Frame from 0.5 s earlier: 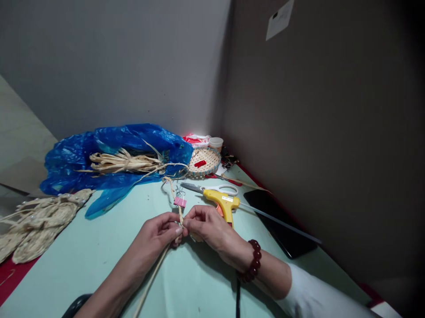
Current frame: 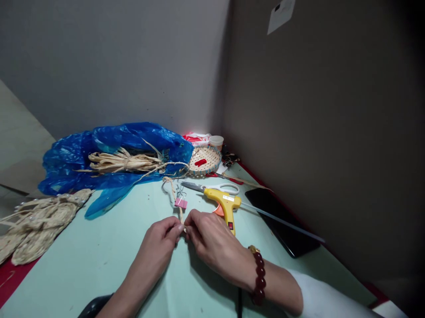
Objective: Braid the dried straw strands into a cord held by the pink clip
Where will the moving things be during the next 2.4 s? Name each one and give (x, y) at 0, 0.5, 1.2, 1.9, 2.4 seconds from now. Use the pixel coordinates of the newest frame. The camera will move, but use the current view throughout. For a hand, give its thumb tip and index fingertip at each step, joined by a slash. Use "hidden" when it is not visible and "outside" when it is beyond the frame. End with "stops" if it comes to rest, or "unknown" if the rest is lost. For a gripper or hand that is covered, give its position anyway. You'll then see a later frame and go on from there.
left hand: (186, 225)/(180, 239) (186, 227)/(175, 244) (188, 227)/(183, 237) (180, 230)/(180, 248) (182, 227)/(180, 239)

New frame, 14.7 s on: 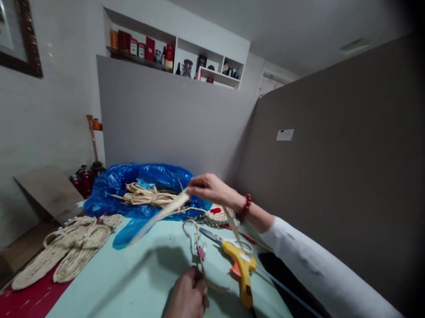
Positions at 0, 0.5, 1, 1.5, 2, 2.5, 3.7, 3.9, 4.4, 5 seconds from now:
wide dried straw strip: (169, 208) (133, 172) (189, 252) (221, 259) (202, 271) (195, 275) (193, 267) (193, 267) (195, 269) (311, 212)
right hand: (187, 193)/(188, 198) (147, 166)/(149, 163) (211, 245)/(211, 256) (242, 253)/(239, 251) (230, 279)/(218, 272) (223, 280)/(215, 286) (221, 285)/(220, 292) (222, 283)/(221, 289) (217, 289)/(220, 297) (312, 236)/(311, 237)

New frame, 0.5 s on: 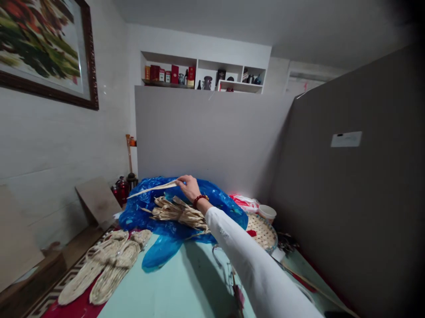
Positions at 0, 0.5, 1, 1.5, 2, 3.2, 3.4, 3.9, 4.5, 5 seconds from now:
braided straw cord: hidden outside outside (244, 314) hidden outside outside outside outside outside
wide dried straw strip: (161, 186) (226, 296) (271, 316) outside outside (230, 315) (230, 317) outside outside outside
right hand: (174, 181)/(175, 177) (259, 296)/(260, 313) (307, 317)/(302, 313) outside outside outside outside outside outside outside

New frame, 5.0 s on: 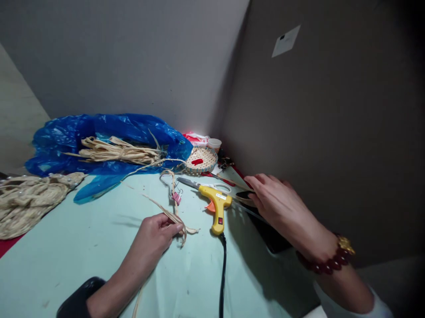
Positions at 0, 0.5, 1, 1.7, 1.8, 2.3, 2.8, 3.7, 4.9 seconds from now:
braided straw cord: (176, 213) (182, 221) (174, 212) (177, 211) stops
left hand: (188, 224)/(185, 231) (184, 218)/(183, 221) (184, 217)/(171, 208) (182, 219)/(177, 216) (182, 217)/(178, 216) (181, 218)/(179, 212) (178, 216)/(174, 223) (178, 214)/(177, 214) (181, 213)/(178, 219)
right hand: (252, 193)/(246, 190) (167, 176)/(164, 186) (193, 212)/(192, 220) (194, 215)/(198, 230) (194, 214)/(198, 229) (192, 207)/(188, 216) (188, 224)/(177, 223) (188, 216)/(186, 221) (194, 219)/(188, 220)

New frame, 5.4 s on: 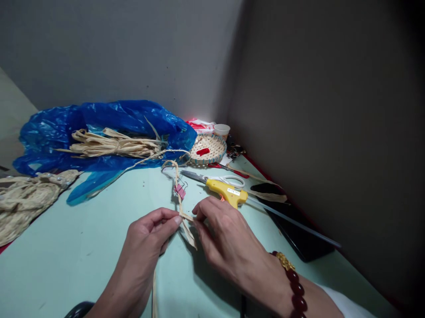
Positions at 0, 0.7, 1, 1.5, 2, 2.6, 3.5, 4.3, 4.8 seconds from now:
left hand: (185, 217)/(184, 222) (186, 217)/(183, 219) (191, 218)/(185, 221) (189, 212)/(185, 221) (192, 216)/(189, 222) (189, 216)/(189, 223) (187, 217)/(188, 216) (180, 218)/(173, 212) (170, 215)/(165, 214)
right hand: (201, 224)/(198, 229) (202, 224)/(199, 222) (204, 223)/(197, 223) (202, 226)/(198, 232) (197, 233)/(193, 234) (204, 219)/(202, 225) (188, 232)/(185, 235) (180, 218)/(177, 233) (173, 219)/(174, 230)

